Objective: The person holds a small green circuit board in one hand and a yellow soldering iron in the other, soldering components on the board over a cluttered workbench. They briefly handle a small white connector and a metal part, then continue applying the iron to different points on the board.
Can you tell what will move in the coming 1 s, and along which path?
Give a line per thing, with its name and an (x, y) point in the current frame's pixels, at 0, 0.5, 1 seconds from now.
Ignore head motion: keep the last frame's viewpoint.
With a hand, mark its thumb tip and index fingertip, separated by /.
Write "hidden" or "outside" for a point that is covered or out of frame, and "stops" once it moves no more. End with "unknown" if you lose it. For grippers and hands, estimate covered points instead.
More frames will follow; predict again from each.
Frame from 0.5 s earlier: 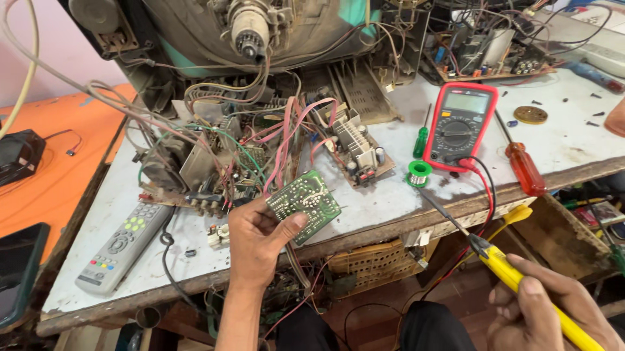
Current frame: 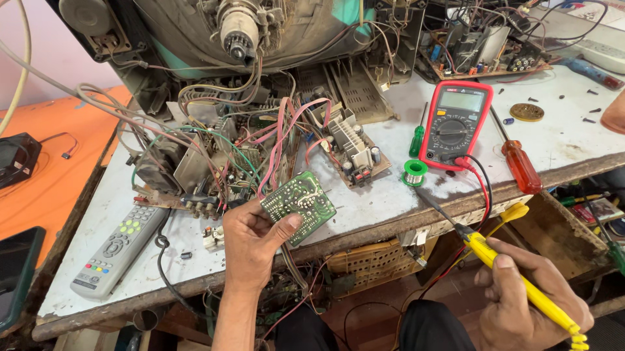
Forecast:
yellow soldering iron: (490, 256) (484, 252) (453, 271)
right hand: (508, 259)/(501, 246) (501, 250)/(494, 237) (493, 285)/(472, 269)

